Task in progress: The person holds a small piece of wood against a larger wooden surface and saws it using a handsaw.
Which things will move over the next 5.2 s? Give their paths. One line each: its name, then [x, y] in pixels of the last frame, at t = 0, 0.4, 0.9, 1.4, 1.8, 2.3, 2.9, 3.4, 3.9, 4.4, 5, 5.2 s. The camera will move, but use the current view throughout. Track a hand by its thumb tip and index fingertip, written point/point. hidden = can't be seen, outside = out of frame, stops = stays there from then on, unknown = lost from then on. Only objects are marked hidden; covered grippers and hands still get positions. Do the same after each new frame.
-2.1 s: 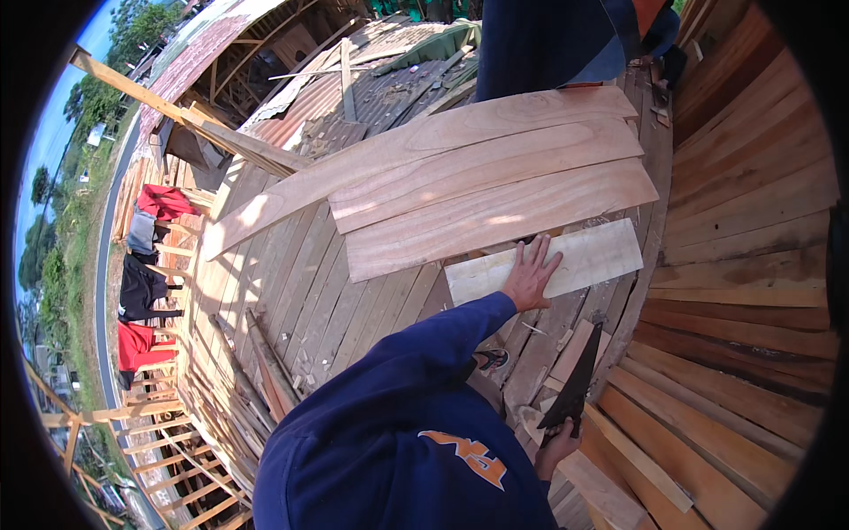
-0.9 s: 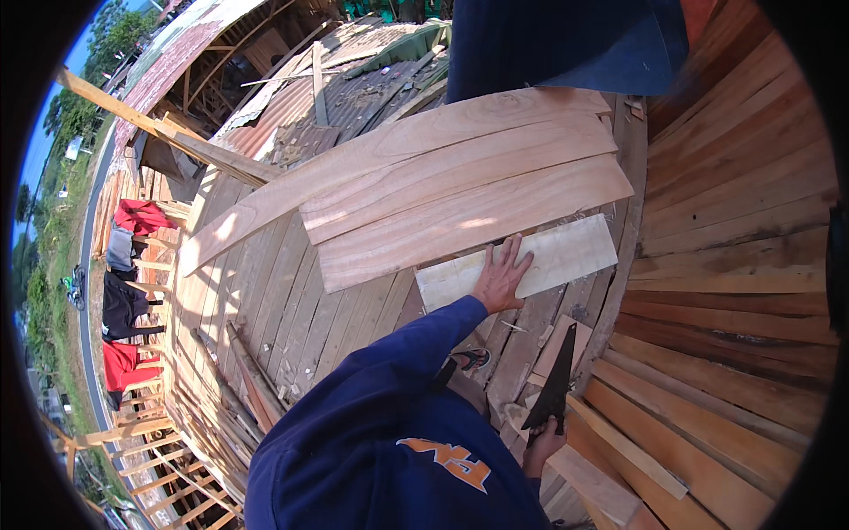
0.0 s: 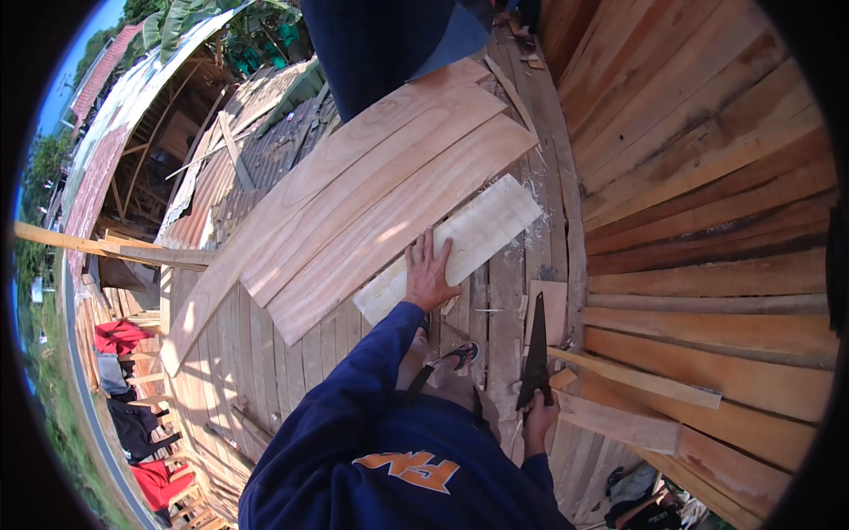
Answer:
handsaw with dark handle: [536, 358] [537, 359] [531, 348] [527, 353] [520, 361] [516, 363] [512, 352] [509, 364] [512, 360] [516, 369] [514, 373] [516, 376]
left hand: [458, 289]/[449, 239] [455, 290]/[444, 240] [462, 287]/[446, 239] [463, 288]/[447, 240] [461, 290]/[447, 240] [464, 289]/[450, 236] [480, 288]/[463, 236] [476, 289]/[459, 236] [468, 288]/[455, 237] [462, 287]/[451, 236] stops
right hand: [538, 390]/[539, 394] [539, 389]/[540, 392] [535, 380]/[537, 383] [526, 386]/[528, 390] [518, 392]/[520, 396] [519, 394]/[519, 397] [526, 379]/[526, 381] [521, 389]/[522, 392] [517, 392]/[518, 395] [514, 398]/[514, 400] stops

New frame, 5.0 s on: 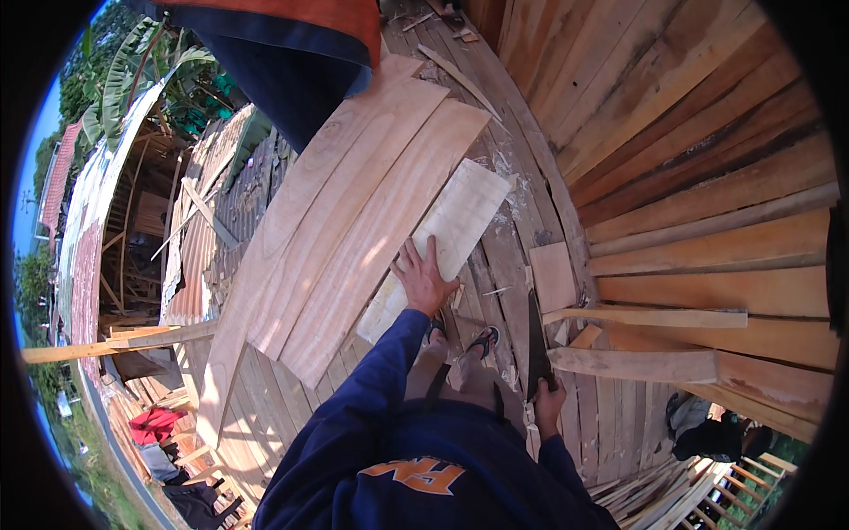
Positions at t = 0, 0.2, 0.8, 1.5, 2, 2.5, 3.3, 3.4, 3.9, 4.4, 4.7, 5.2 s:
handsaw with dark handle: [537, 350] [540, 352] [544, 351] [541, 346] [554, 333] [565, 313] [498, 347] [499, 347] [481, 345] [474, 334] [478, 334] [481, 332]
left hand: [454, 282]/[430, 237] [454, 282]/[430, 237] [455, 281]/[434, 238] [461, 281]/[439, 237] [466, 283]/[443, 238] [468, 282]/[444, 238] [438, 220]/[423, 210] [442, 222]/[428, 214] [441, 205]/[437, 205] [442, 199]/[435, 203] stops
right hand: [541, 378]/[542, 382] [542, 378]/[543, 382] [548, 376]/[549, 380] [550, 374]/[551, 377] [568, 373]/[567, 377] [576, 408]/[572, 419] [505, 430]/[513, 435] [505, 427]/[513, 432] [487, 425]/[498, 429] [478, 427]/[490, 427] [485, 426]/[499, 403] [489, 426]/[502, 401]

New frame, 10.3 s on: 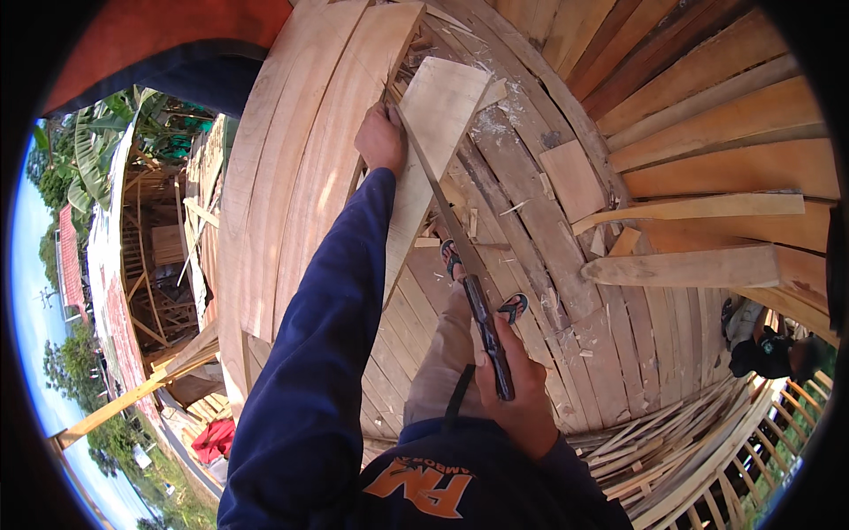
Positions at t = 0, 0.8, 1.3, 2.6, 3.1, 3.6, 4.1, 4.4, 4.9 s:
handsaw with dark handle: [454, 236] [458, 249] [464, 256] [459, 245] [453, 241] [453, 245] [473, 258] [473, 255] [464, 257]
right hand: [480, 373]/[496, 327] [483, 374]/[500, 333] [489, 378]/[504, 335] [485, 372]/[501, 325] [485, 366]/[501, 321] [484, 377]/[498, 334] [510, 378]/[521, 341] [512, 382]/[529, 341] [497, 382]/[509, 341]

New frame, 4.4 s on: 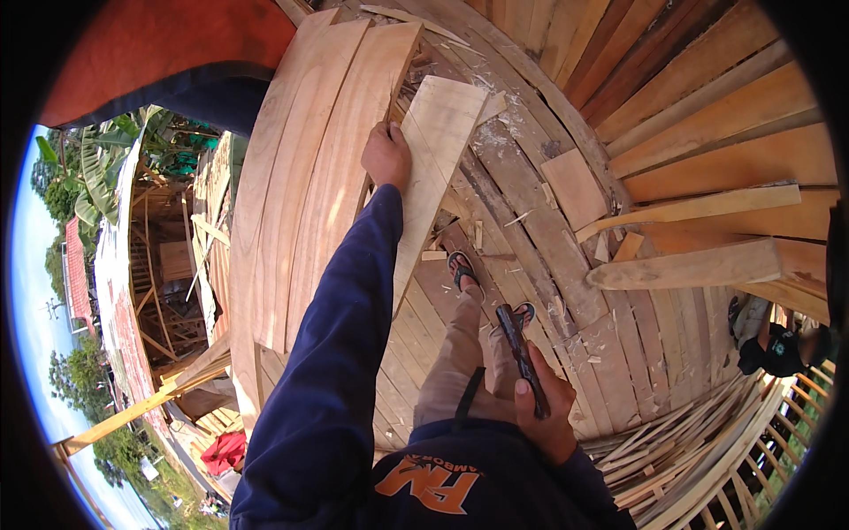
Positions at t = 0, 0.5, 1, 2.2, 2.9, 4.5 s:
handsaw with dark handle: [478, 262] [469, 265] [470, 265] [473, 256] [453, 237] [449, 248]
right hand: [518, 382]/[533, 343] [504, 383]/[514, 344] [503, 385]/[513, 344] [499, 376]/[517, 325] [487, 370]/[508, 320] [481, 375]/[501, 326]

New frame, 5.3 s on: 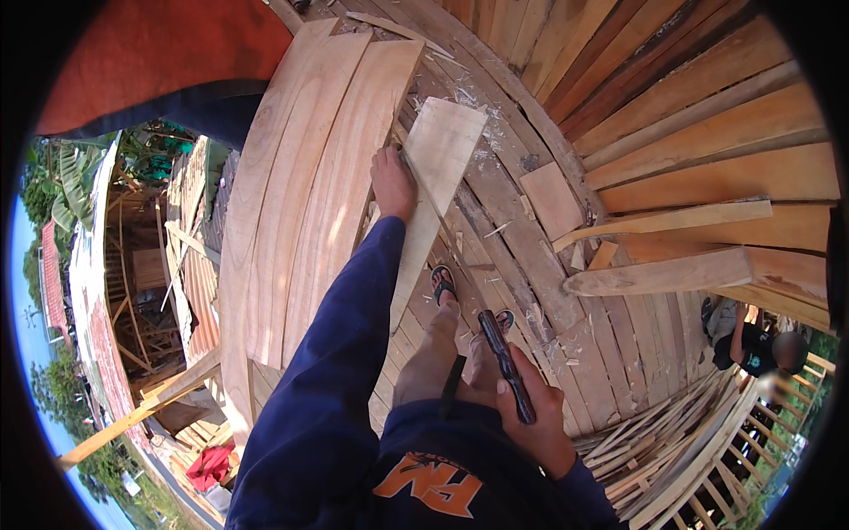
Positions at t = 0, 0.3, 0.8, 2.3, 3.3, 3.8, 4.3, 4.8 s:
handsaw with dark handle: [464, 270] [461, 269] [465, 261] [466, 261] [468, 276] [467, 273] [465, 278] [474, 285]
left hand: [402, 160]/[399, 151] [401, 186]/[400, 160] [406, 187]/[402, 163] [403, 179]/[400, 155] [403, 180]/[400, 157] [399, 181]/[399, 157] stops

